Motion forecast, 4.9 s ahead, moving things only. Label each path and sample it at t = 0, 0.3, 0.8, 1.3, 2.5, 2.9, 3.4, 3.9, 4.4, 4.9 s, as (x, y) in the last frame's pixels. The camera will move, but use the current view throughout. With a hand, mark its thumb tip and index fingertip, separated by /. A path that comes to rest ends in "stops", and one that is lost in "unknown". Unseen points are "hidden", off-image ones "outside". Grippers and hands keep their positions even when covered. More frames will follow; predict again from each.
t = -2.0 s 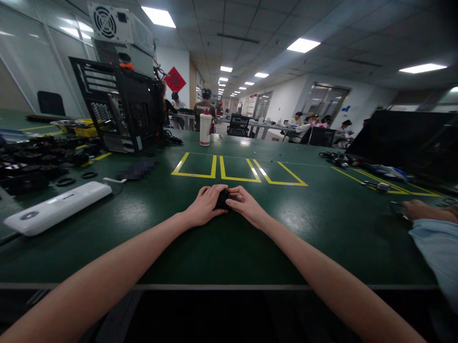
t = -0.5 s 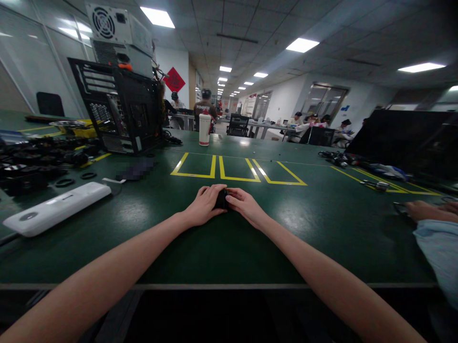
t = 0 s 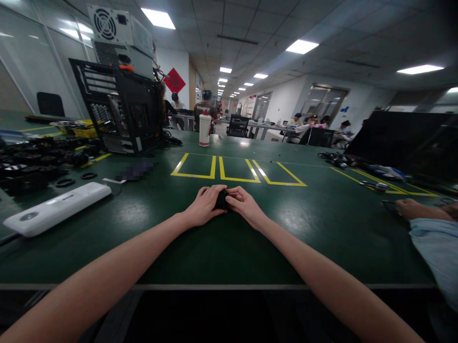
right hand: (229, 199)/(228, 193) (227, 205)/(227, 193) (227, 202)/(226, 192) (227, 199)/(226, 192) (228, 197)/(226, 192) (229, 200)/(229, 194) (227, 207)/(229, 194) (227, 208)/(229, 193) (228, 204)/(227, 193) (232, 195)/(231, 194)

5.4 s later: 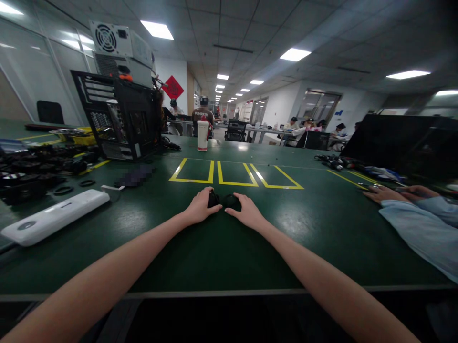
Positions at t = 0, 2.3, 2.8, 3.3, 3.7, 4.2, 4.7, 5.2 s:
black cylindrical housing: hidden hidden hidden (97, 239) (215, 195) (226, 195) (224, 197) (221, 199)

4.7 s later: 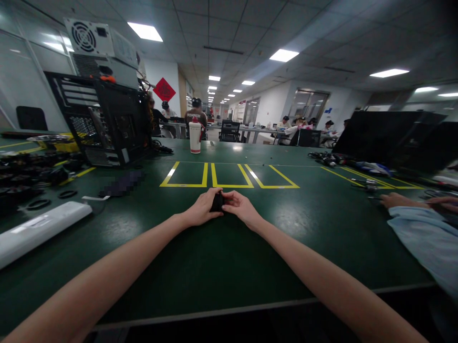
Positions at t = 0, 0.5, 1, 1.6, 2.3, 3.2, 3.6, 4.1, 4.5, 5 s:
right hand: (223, 209)/(223, 197) (221, 203)/(218, 196) (221, 201)/(220, 198) (221, 201)/(221, 199) (220, 201)/(220, 198) (218, 207)/(219, 198) (219, 200)/(219, 198) stops

